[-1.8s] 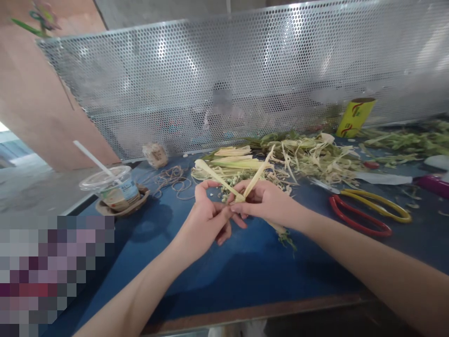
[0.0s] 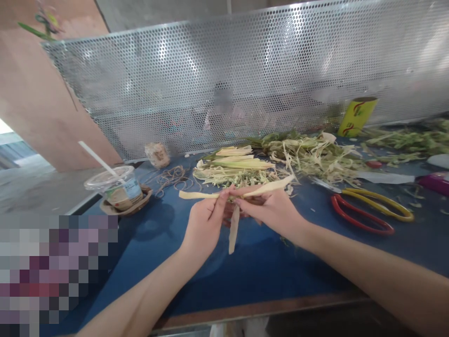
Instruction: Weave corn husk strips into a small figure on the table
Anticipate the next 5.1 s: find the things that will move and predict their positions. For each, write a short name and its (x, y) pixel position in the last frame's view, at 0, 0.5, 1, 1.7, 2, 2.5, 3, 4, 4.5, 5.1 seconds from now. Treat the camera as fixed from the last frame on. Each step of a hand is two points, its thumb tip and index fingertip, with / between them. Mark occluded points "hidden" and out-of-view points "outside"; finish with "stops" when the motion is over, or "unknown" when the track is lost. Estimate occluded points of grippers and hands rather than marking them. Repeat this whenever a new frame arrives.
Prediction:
woven corn husk strips: (235, 198) (236, 195) (242, 199) (234, 199) (228, 197) (225, 193) (228, 195) (236, 197) (234, 198) (232, 199)
left hand: (232, 193)/(243, 206) (229, 190)/(234, 179) (246, 201)/(244, 209) (242, 202)/(237, 207) (233, 196)/(229, 217) (232, 191)/(236, 192) (235, 196)/(234, 189) (241, 199)/(240, 191) (235, 199)/(237, 194) (240, 203)/(242, 205)
right hand: (236, 202)/(227, 196) (238, 197)/(236, 202) (239, 190)/(245, 196) (239, 206)/(249, 214) (245, 206)/(263, 221) (245, 200)/(232, 189) (239, 205)/(234, 211) (240, 193)/(251, 190) (246, 197)/(240, 193) (241, 204)/(237, 206)

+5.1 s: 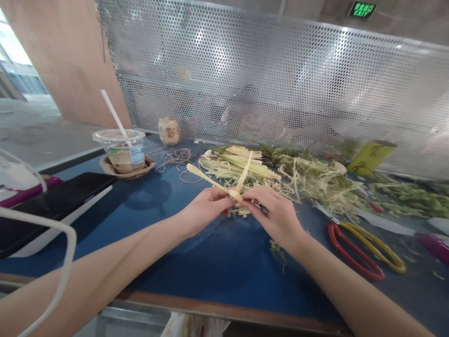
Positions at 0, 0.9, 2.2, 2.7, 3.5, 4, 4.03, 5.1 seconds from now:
woven corn husk strips: (236, 195) (242, 196) (237, 193) (239, 193) (240, 202) (246, 205) (246, 205) (240, 206)
left hand: (244, 201)/(245, 204) (247, 204)/(246, 216) (246, 197)/(246, 198) (245, 198)/(244, 201) (248, 205)/(244, 212) (255, 221)/(252, 230) (255, 219)/(251, 230) (241, 204)/(232, 221)
right hand: (245, 202)/(240, 202) (248, 196)/(246, 198) (255, 200)/(241, 196) (256, 195)/(242, 191) (250, 203)/(237, 190) (241, 203)/(253, 197) (242, 203)/(256, 197) (251, 207)/(240, 207)

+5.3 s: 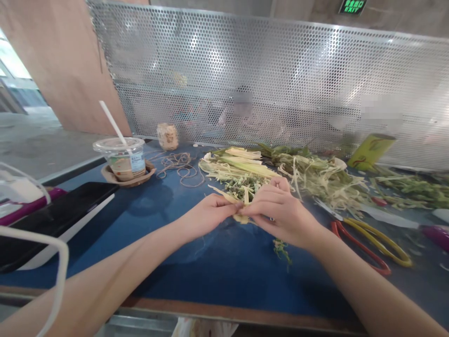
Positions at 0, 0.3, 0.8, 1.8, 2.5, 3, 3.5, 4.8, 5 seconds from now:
woven corn husk strips: (241, 208) (242, 208) (237, 205) (247, 195) (249, 193) (260, 184) (249, 197) (245, 197) (245, 195)
left hand: (244, 205)/(229, 224) (245, 205)/(234, 222) (241, 200)/(229, 220) (249, 210)/(249, 197) (246, 206)/(242, 185) (249, 208)/(239, 181) (251, 208)/(244, 215) (244, 189)/(240, 192) (242, 189)/(240, 190)
right hand: (252, 212)/(243, 216) (253, 213)/(245, 219) (238, 216)/(243, 213) (248, 201)/(245, 204) (246, 208)/(240, 189) (257, 189)/(257, 184) (248, 202)/(247, 192) (253, 196)/(242, 199) (252, 196)/(247, 184)

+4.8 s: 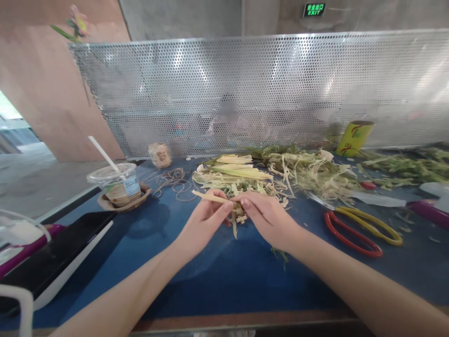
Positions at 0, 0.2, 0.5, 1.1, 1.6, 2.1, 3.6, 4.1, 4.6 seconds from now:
woven corn husk strips: (234, 204) (233, 202) (233, 201) (236, 209) (238, 215) (229, 209) (237, 211) (241, 217) (239, 206)
left hand: (231, 197)/(229, 201) (230, 198)/(229, 198) (230, 198)/(232, 196) (235, 202)/(239, 209) (238, 206)/(238, 223) (239, 209)/(235, 224) (240, 222)/(227, 185) (245, 227)/(218, 184) (241, 221)/(224, 185)
right hand: (240, 203)/(231, 207) (239, 202)/(234, 192) (234, 204)/(231, 197) (238, 202)/(247, 203) (244, 189)/(253, 197) (238, 220)/(252, 231) (246, 219)/(241, 209) (241, 228)/(224, 213) (235, 206)/(234, 206)

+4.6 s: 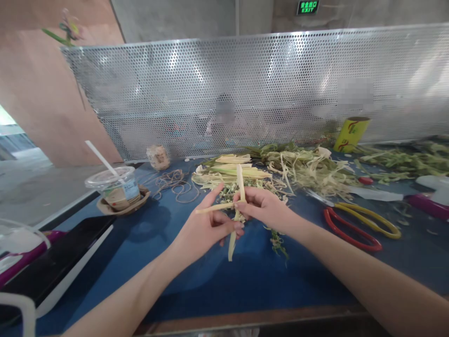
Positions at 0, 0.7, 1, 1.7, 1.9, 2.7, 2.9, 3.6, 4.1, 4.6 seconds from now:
woven corn husk strips: (239, 207) (240, 203) (234, 207) (240, 219) (240, 220) (239, 220) (238, 218) (243, 210) (244, 205) (235, 220)
left hand: (242, 221)/(224, 186) (214, 189)/(227, 182) (236, 200)/(244, 199) (245, 209)/(240, 225) (240, 211)/(241, 230) (243, 217)/(238, 237) (242, 215)/(240, 232) (241, 217)/(216, 181) (238, 216)/(226, 185) (225, 205)/(237, 205)
right hand: (235, 207)/(235, 206) (239, 195)/(232, 204) (236, 203)/(227, 199) (244, 192)/(238, 195) (243, 190)/(240, 197) (254, 229)/(277, 231) (256, 229)/(279, 231) (238, 221)/(232, 210) (237, 212)/(238, 206) (230, 218)/(233, 231)

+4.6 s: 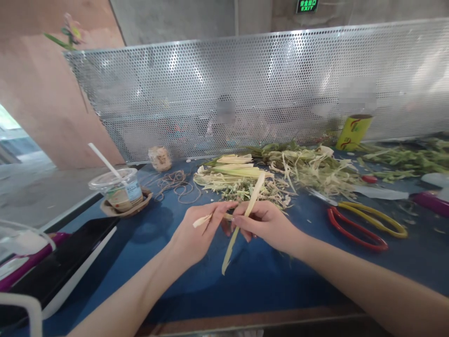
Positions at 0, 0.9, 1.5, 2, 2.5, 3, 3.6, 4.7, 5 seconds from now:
woven corn husk strips: (239, 220) (228, 205) (229, 202) (230, 203) (231, 202) (238, 217) (246, 229) (239, 212) (231, 202)
left hand: (228, 205)/(239, 205) (236, 203)/(244, 205) (235, 205)/(239, 193) (233, 203)/(233, 190) (231, 204)/(219, 180) (234, 219)/(236, 208) (243, 249)/(259, 251) (238, 212)/(243, 209) (233, 203)/(236, 196)
right hand: (234, 218)/(237, 231) (242, 204)/(243, 195) (240, 213)/(234, 218) (242, 205)/(237, 207) (249, 203)/(242, 195) (242, 215)/(240, 211) (243, 215)/(244, 219) (238, 204)/(241, 215) (265, 185)/(256, 179)

